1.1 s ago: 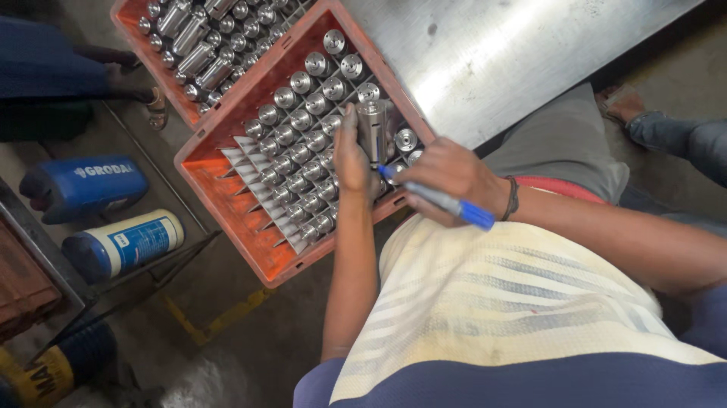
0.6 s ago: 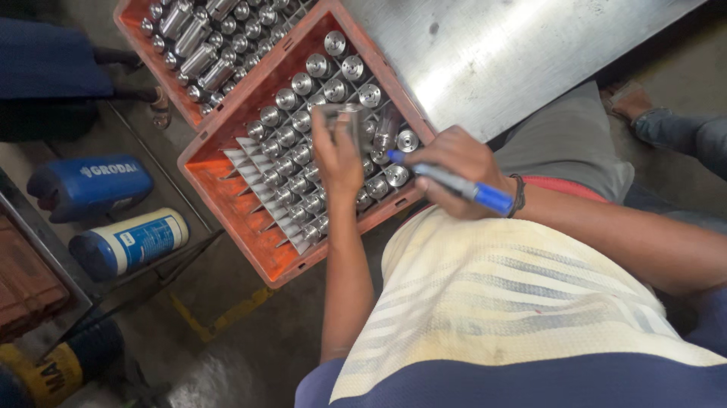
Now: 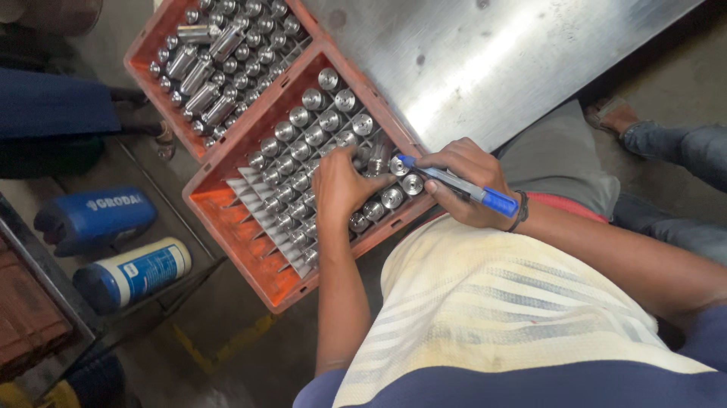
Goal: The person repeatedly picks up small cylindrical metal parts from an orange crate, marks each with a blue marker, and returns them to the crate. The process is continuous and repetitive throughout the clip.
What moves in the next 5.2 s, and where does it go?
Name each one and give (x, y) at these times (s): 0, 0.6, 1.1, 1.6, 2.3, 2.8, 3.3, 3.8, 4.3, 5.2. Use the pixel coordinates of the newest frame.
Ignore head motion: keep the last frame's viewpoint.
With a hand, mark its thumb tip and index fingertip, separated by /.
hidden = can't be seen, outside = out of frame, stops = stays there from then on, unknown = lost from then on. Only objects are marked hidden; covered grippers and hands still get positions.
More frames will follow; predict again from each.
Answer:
blue marker: (458, 185) (460, 177) (438, 203) (449, 190) (457, 180) (447, 187) (450, 185) (445, 195) (435, 203) (452, 180)
cylindrical metal part: (362, 125) (358, 118) (367, 144) (376, 152) (371, 139) stops
cylindrical metal part: (328, 120) (328, 120) (328, 120) (328, 120) (318, 131) (376, 153) (341, 138) stops
cylindrical metal part: (344, 101) (344, 101) (344, 101) (344, 101) (344, 101) (344, 101) (344, 101) (337, 128) (375, 153) (362, 114)
cylindrical metal part: (312, 100) (312, 100) (312, 100) (312, 100) (312, 100) (312, 100) (312, 100) (312, 100) (312, 100) (294, 126)
left hand: (389, 173)/(363, 160) (374, 128)/(349, 116) (342, 130)/(366, 118) (367, 135)/(376, 125) (317, 129)/(306, 115) (357, 133)/(370, 126) (355, 139)/(325, 122) (331, 122)/(331, 104) (366, 130)/(371, 121) (303, 129)/(299, 109)
right hand: (427, 181)/(423, 164) (428, 174)/(422, 158) (415, 199)/(405, 183) (420, 191)/(413, 175) (422, 180)/(417, 164) (417, 193)/(408, 182) (418, 182)/(412, 166) (415, 191)/(407, 175) (415, 194)/(405, 180) (419, 182)/(412, 166)

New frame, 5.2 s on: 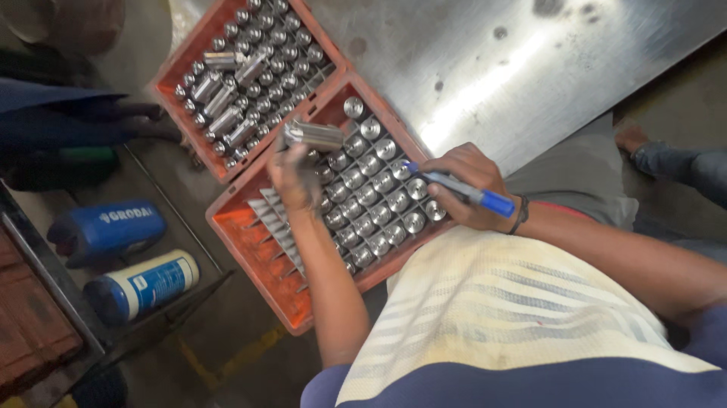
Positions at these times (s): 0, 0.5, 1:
cylindrical metal part: (315, 135) (381, 167) (340, 136)
left hand: (316, 140)/(312, 122) (364, 147)/(380, 140) (356, 137)/(334, 126)
right hand: (427, 190)/(421, 175) (423, 201)/(413, 189) (425, 189)/(420, 173)

